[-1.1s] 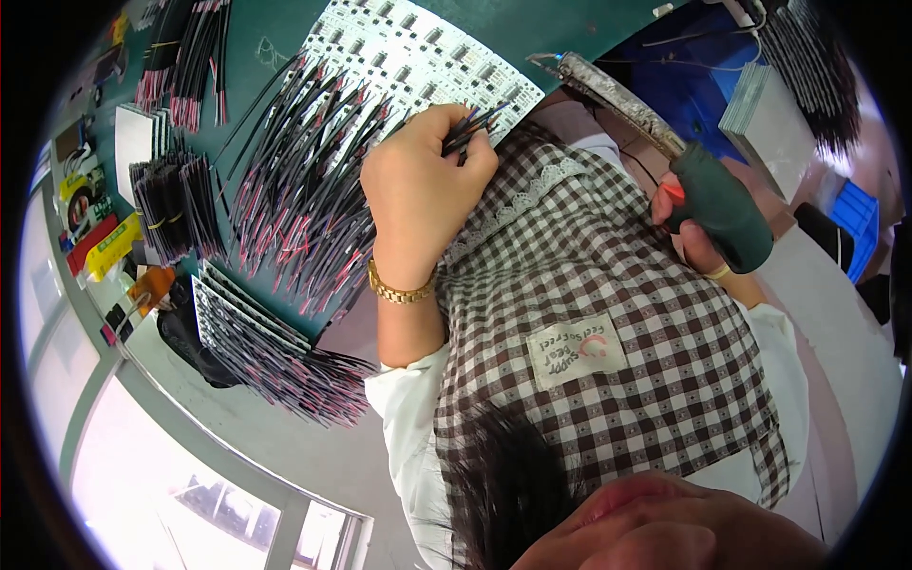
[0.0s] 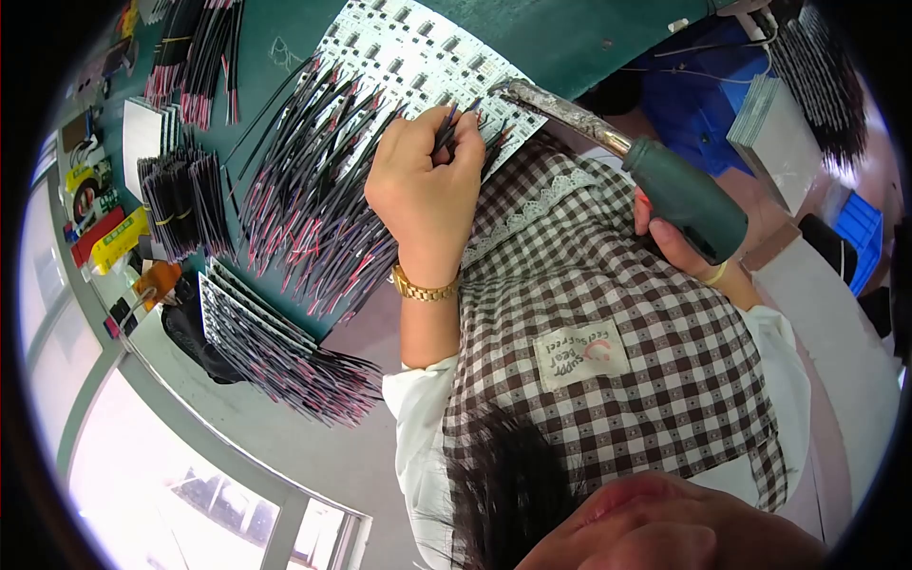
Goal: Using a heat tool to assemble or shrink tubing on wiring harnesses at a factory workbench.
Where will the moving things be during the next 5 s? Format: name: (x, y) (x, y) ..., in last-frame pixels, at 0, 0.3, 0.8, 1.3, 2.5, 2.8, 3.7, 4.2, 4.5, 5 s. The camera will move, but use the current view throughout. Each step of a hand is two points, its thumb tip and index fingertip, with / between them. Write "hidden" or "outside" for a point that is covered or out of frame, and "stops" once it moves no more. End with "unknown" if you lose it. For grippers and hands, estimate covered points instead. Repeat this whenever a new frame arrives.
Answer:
soldering gun with dark green handle: (656, 171) (645, 173) (657, 177) (653, 173) (649, 164) (647, 167) (676, 152) (660, 149) (656, 153) (640, 155)
small bunch of black sleeved wires: (446, 133) (452, 135) (452, 134) (446, 131) (492, 166) (483, 169) (370, 249) (413, 127) (433, 116) (443, 117)
left hand: (468, 120)/(454, 116) (471, 122)/(456, 118) (472, 123)/(458, 120) (469, 122)/(457, 117) (461, 160)/(491, 117) (477, 151)/(496, 121) (367, 214)/(354, 178) (434, 106)/(423, 102) (456, 102)/(443, 106) (457, 104)/(450, 110)

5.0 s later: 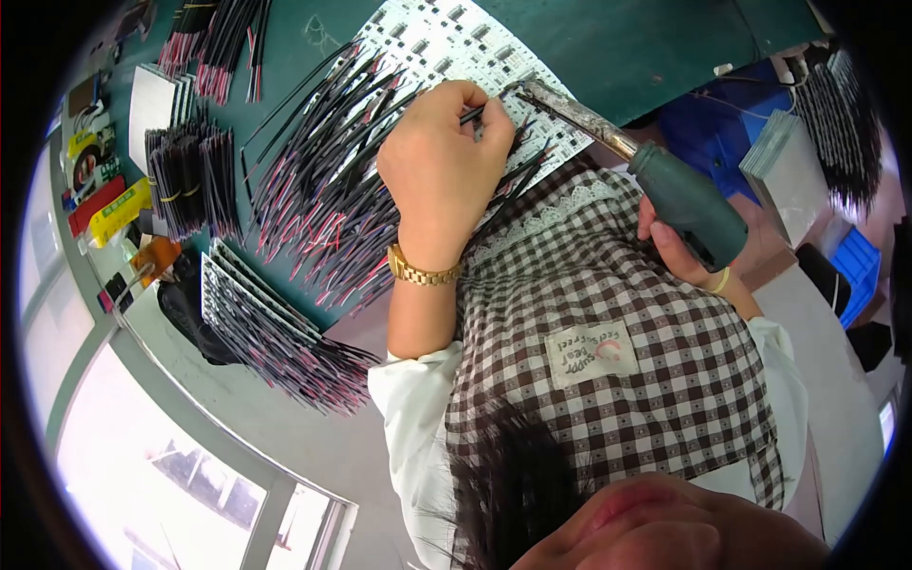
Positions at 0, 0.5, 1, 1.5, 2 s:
soldering gun with dark green handle: (657, 171) (676, 174) (661, 170) (689, 163) (673, 165)
small bunch of black sleeved wires: (472, 117) (464, 115) (461, 113) (464, 110) (448, 101)
left hand: (487, 106)/(479, 111) (486, 105)/(474, 106) (485, 107)/(469, 101) (487, 109)/(479, 104) (457, 106)/(450, 88)
right hand: (651, 228)/(645, 212) (659, 235)/(655, 210) (655, 235)/(646, 198) (665, 228)/(658, 178) (658, 233)/(651, 180)

